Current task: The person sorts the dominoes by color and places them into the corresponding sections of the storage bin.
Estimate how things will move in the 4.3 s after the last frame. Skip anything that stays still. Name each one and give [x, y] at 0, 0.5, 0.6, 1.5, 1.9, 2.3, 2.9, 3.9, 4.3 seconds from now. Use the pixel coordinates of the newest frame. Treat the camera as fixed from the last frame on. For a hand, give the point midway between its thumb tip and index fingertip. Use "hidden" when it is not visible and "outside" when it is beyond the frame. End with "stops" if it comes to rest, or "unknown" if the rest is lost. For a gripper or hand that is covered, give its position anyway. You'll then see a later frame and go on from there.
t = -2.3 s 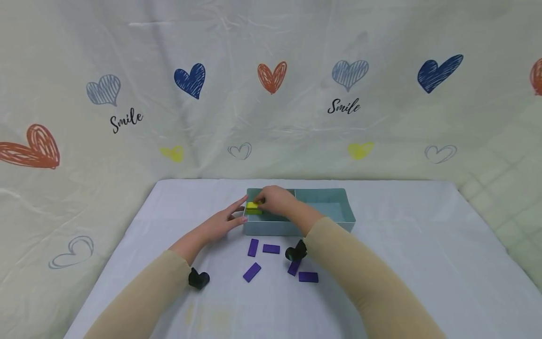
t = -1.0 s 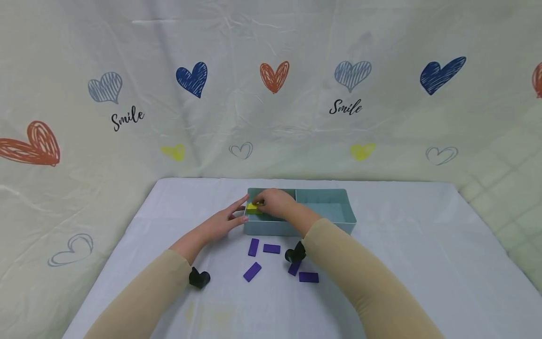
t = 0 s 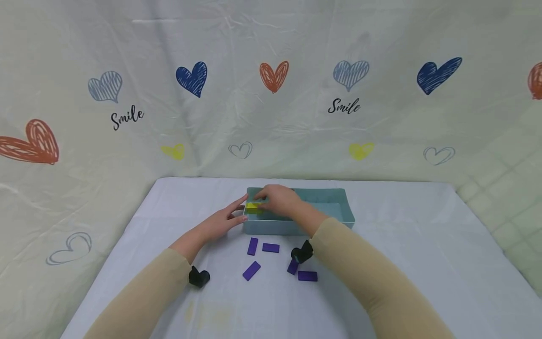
right hand: [263, 205] [278, 203] [283, 203] [338, 207] [352, 206] [356, 206] stops

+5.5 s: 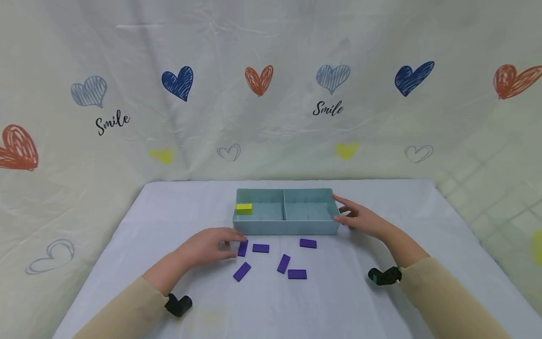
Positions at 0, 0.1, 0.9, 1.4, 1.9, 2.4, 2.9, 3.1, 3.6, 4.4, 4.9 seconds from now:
purple domino: [243, 248] [243, 248] [243, 249] [240, 252] [240, 250] [240, 251] [240, 243] [243, 237] [267, 218] [311, 204] [321, 210]
left hand: [248, 250] [248, 250] [249, 251] [247, 253] [245, 252] [243, 253] [242, 247] [245, 241] [271, 222] [316, 207] [327, 211]

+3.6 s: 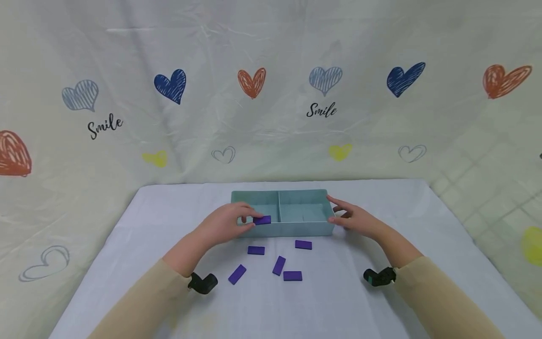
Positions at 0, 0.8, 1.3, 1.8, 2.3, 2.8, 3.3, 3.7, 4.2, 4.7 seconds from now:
purple domino: [262, 219] [306, 205] [316, 211] stops
left hand: [266, 224] [311, 208] [322, 212] [322, 213] [325, 211] [325, 210] [327, 210] [326, 208] [312, 209] [291, 221]

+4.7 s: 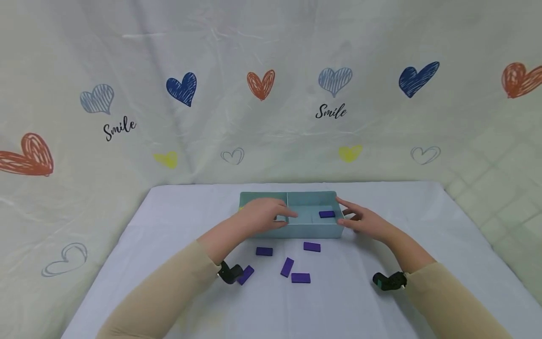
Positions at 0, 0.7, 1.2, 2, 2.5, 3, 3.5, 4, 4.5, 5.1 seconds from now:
purple domino: [264, 251] [264, 251] [264, 251] [266, 251] [265, 251] [270, 245] [278, 232] [303, 213] [318, 205] [326, 210]
left hand: [299, 223] [274, 248] [268, 252] [269, 255] [268, 254] [272, 249] [281, 236] [307, 217] [322, 208] [332, 211]

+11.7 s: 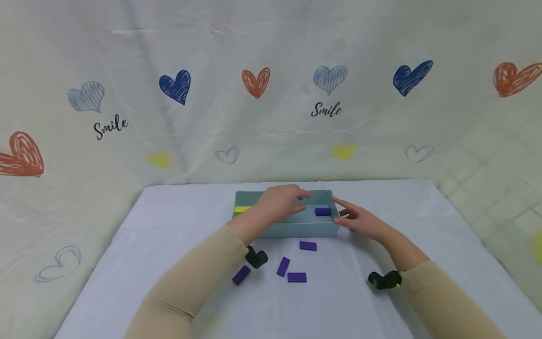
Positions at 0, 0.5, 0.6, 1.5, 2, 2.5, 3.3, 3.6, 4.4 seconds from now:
purple domino: [241, 275] [241, 275] [241, 275] [241, 275] [240, 274] [240, 270] [246, 256] [259, 241] [311, 203]
left hand: [316, 206] [281, 227] [273, 234] [251, 279] [249, 279] [245, 276] [251, 260] [264, 245] [315, 207]

